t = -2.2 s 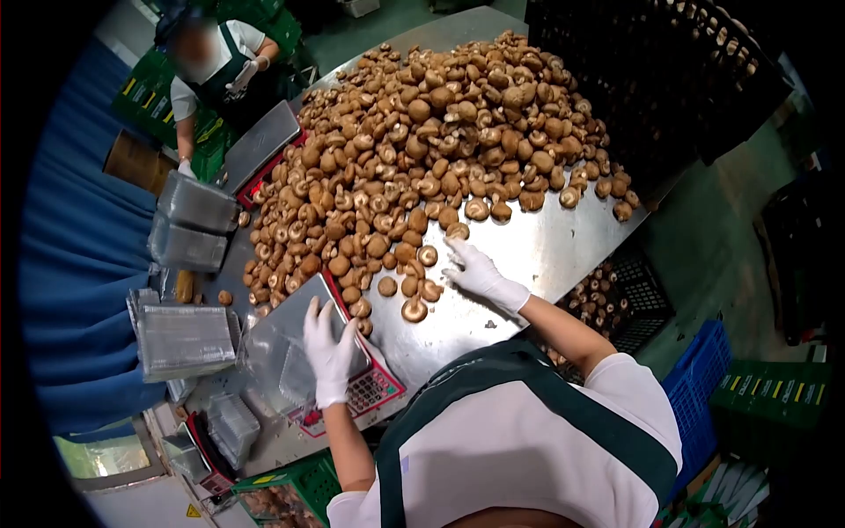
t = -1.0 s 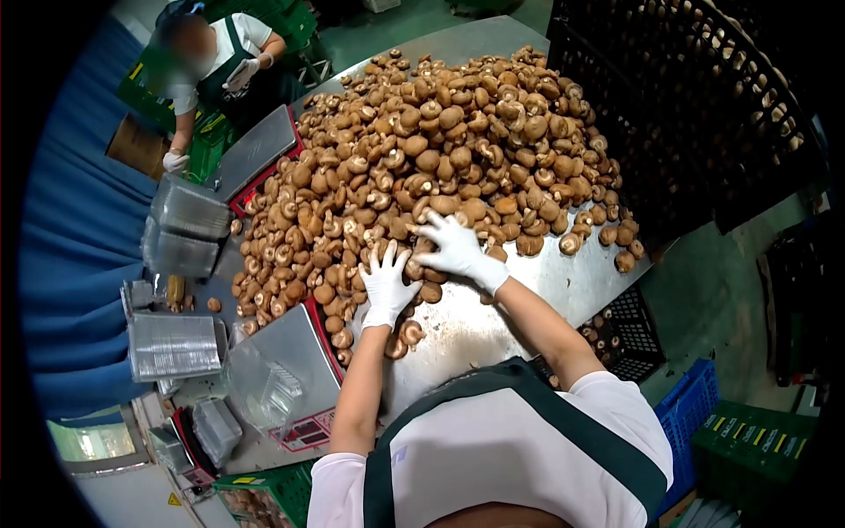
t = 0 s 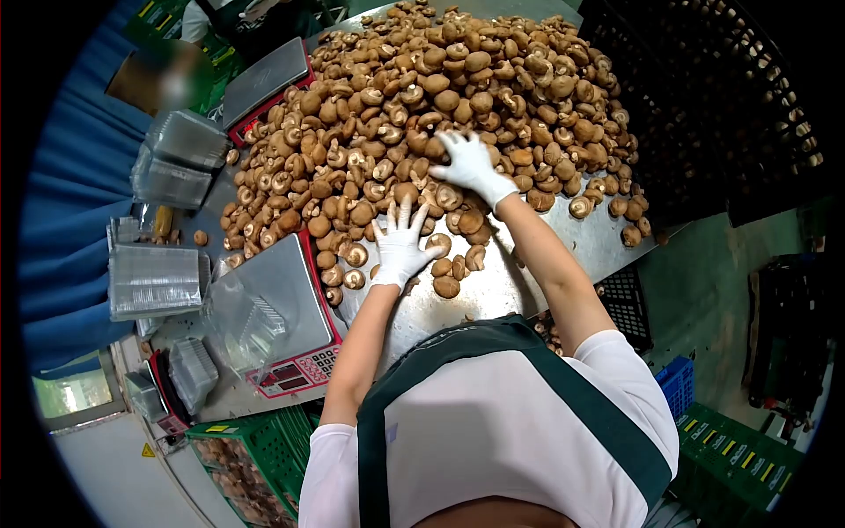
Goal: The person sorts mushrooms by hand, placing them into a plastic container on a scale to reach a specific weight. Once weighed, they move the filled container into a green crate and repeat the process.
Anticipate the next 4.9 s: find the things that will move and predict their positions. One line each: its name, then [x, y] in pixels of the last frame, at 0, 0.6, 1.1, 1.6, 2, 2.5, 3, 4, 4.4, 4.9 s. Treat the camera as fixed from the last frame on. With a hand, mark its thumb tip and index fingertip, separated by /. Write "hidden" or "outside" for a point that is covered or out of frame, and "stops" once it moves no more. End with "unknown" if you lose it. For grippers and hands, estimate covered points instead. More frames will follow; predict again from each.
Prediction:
left hand: [442, 250]/[426, 205] [395, 270]/[380, 248] [412, 276]/[403, 259] [426, 262]/[414, 237] [459, 304]/[462, 270] [393, 295]/[385, 286] [425, 299]/[409, 268] [443, 306]/[415, 247] [449, 291]/[419, 237] [439, 291]/[419, 241]
right hand: [432, 170]/[441, 130] [489, 240]/[494, 218] [471, 278]/[468, 257] [533, 271]/[542, 242] [487, 300]/[491, 266] [449, 242]/[448, 205] [486, 288]/[487, 246] [476, 306]/[486, 248] [454, 293]/[458, 239] [447, 287]/[444, 234]

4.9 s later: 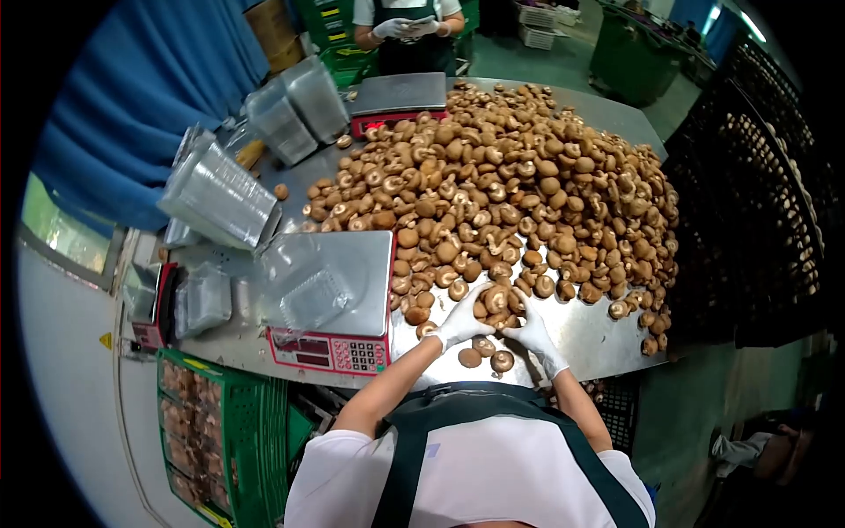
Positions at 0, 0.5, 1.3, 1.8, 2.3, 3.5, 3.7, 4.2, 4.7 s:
clear plastic clamshell container: [306, 289] [306, 289] [306, 289] [306, 289] [306, 289] [332, 283] [330, 284] [322, 282] [322, 282]
handful of brown mushrooms: [500, 306] [493, 302] [299, 289] [333, 289] stops
large brown mushroom: hidden hidden hidden hidden hidden [453, 258] [348, 247] [351, 275] [351, 275]
left hand: [495, 331]/[493, 285] [486, 330]/[484, 284] [294, 320]/[281, 281] [246, 298]/[236, 281] [256, 294]/[249, 280] [301, 302]/[299, 283] [305, 305]/[300, 283] [290, 311]/[275, 278] [257, 280]/[249, 264]
right hand: [501, 331]/[514, 288] [493, 323]/[506, 287] [312, 303]/[301, 273] [473, 360]/[494, 332] [466, 367]/[477, 341] [432, 269]/[446, 258] [327, 261]/[341, 235] [339, 259]/[348, 244] [499, 256]/[493, 250]

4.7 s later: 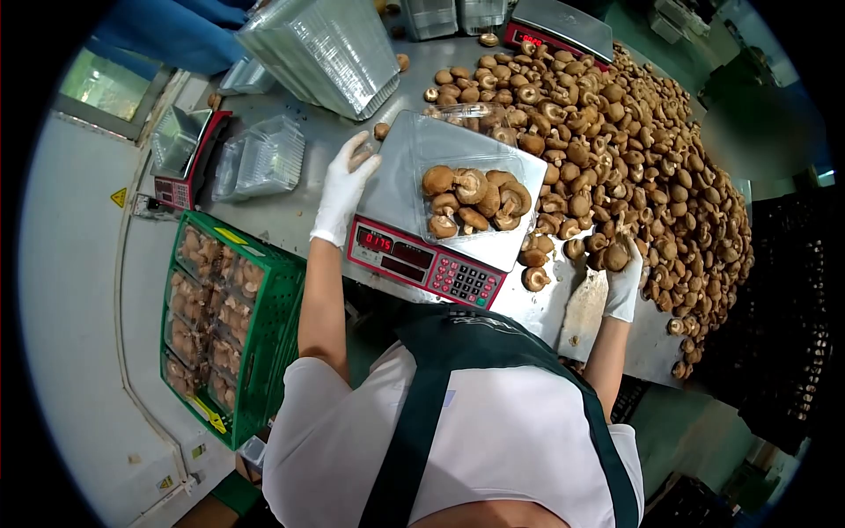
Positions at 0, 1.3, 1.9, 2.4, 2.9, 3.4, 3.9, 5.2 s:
clear plastic clamshell container: [471, 193] [476, 206] [480, 216] [482, 207] [490, 196] [495, 201] [499, 206] [484, 205]
handful of brown mushrooms: [471, 202] [474, 206] [477, 215] [486, 206] [487, 213] [497, 214] [500, 216] [482, 210]
left hand: [378, 159]/[366, 135] [429, 248]/[425, 238] [433, 254]/[429, 246] [474, 250]/[477, 194] [450, 163]/[426, 118] [493, 222]/[490, 170] [494, 226]/[499, 177] [439, 206]/[433, 181]
right hand: [628, 238]/[622, 228] [527, 245]/[529, 234] [529, 256]/[527, 242] [532, 231]/[530, 236] [540, 195]/[545, 191] [511, 186]/[510, 182] [513, 185]/[522, 164] [668, 248]/[672, 235]

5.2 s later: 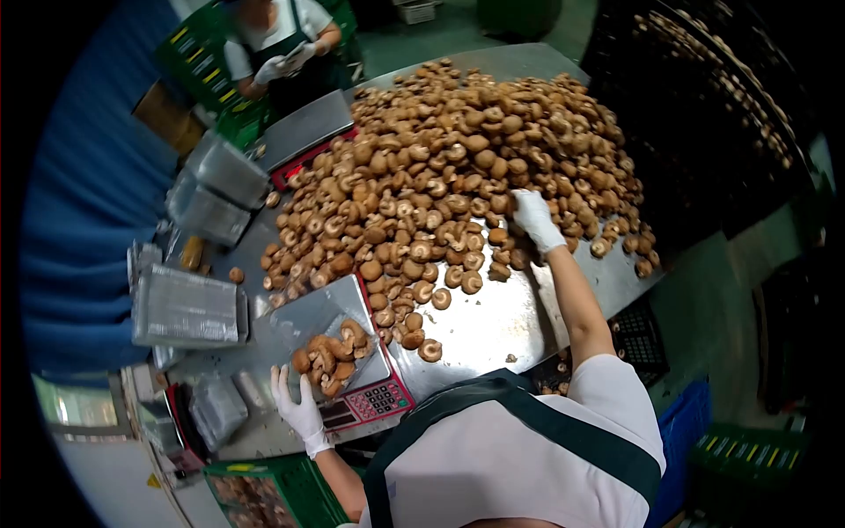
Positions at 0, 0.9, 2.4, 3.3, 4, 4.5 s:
clear plastic clamshell container: [329, 351] [326, 347] [317, 354] [349, 361] [339, 442] [276, 485]
handful of brown mushrooms: [330, 358] [330, 358] [319, 363] [346, 365] [337, 444] [275, 491]
brown mushroom: [514, 202] [334, 324] [326, 332] hidden hidden hidden
left hand: [301, 380]/[285, 368] [279, 386]/[264, 377] [243, 366]/[244, 346] [340, 411]/[326, 405] [292, 461]/[280, 447] [267, 510]/[264, 496]
right hand: [519, 207]/[513, 193] [333, 312]/[332, 295] [355, 341]/[348, 332] [391, 353]/[386, 343] [356, 411]/[343, 411] [338, 472]/[336, 468]

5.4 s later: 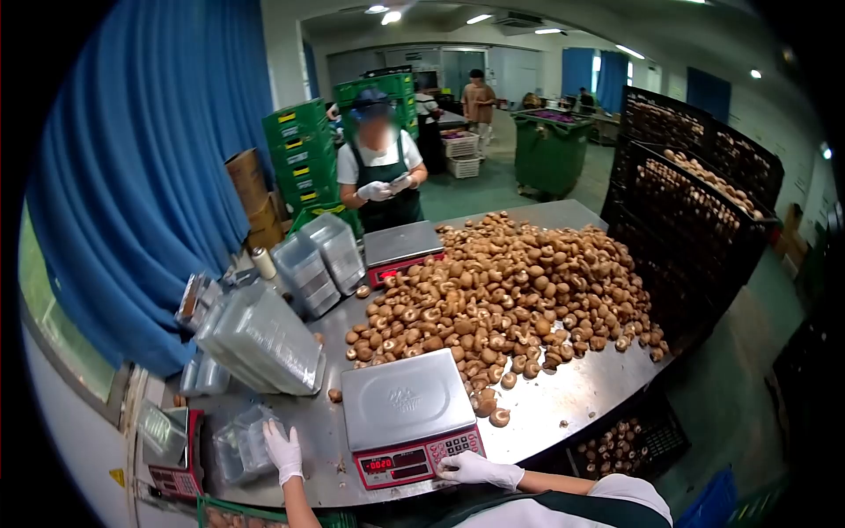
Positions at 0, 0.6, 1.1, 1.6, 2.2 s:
clear plastic clamshell container: [247, 442] [255, 437] [250, 437] [164, 398] [422, 391]
left hand: [291, 431]/[269, 421] [272, 438]/[265, 438] [239, 434]/[241, 434] [195, 428]/[186, 424] [418, 425]/[412, 417]
right hand: [439, 476]/[439, 473] [477, 456]/[476, 456] [476, 450]/[475, 450] [494, 440]/[492, 439] [531, 413]/[528, 413]

